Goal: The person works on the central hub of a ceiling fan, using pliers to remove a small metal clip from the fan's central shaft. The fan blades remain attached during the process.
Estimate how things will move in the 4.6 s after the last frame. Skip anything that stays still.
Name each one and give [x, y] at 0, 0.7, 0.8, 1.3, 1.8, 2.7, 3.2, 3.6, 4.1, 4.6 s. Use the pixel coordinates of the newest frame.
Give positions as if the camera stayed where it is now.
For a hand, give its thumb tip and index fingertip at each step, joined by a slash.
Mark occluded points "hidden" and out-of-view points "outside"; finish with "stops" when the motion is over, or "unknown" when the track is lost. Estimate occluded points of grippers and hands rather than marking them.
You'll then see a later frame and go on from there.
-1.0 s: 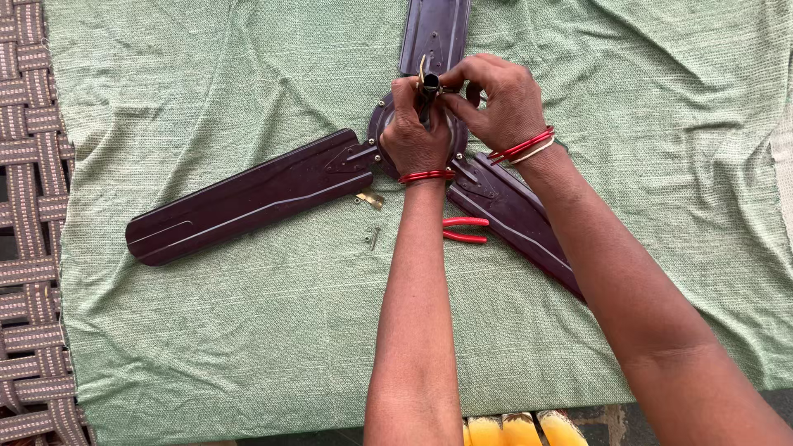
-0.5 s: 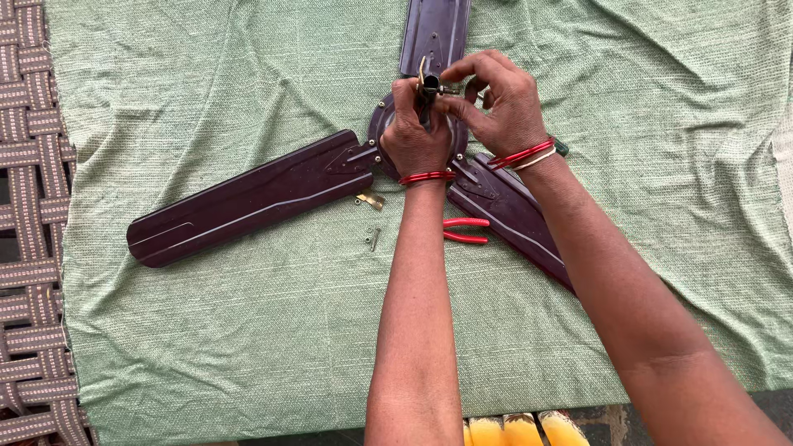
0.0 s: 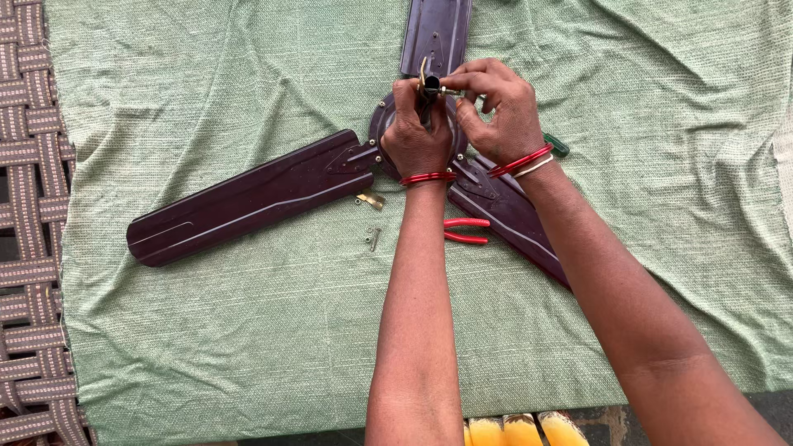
right hand: [467, 100]/[447, 84] [445, 91]/[447, 84] [442, 93]/[447, 85] [441, 99]/[448, 88] [440, 104]/[450, 83] [443, 95]/[449, 86] [439, 106]/[449, 82] stops

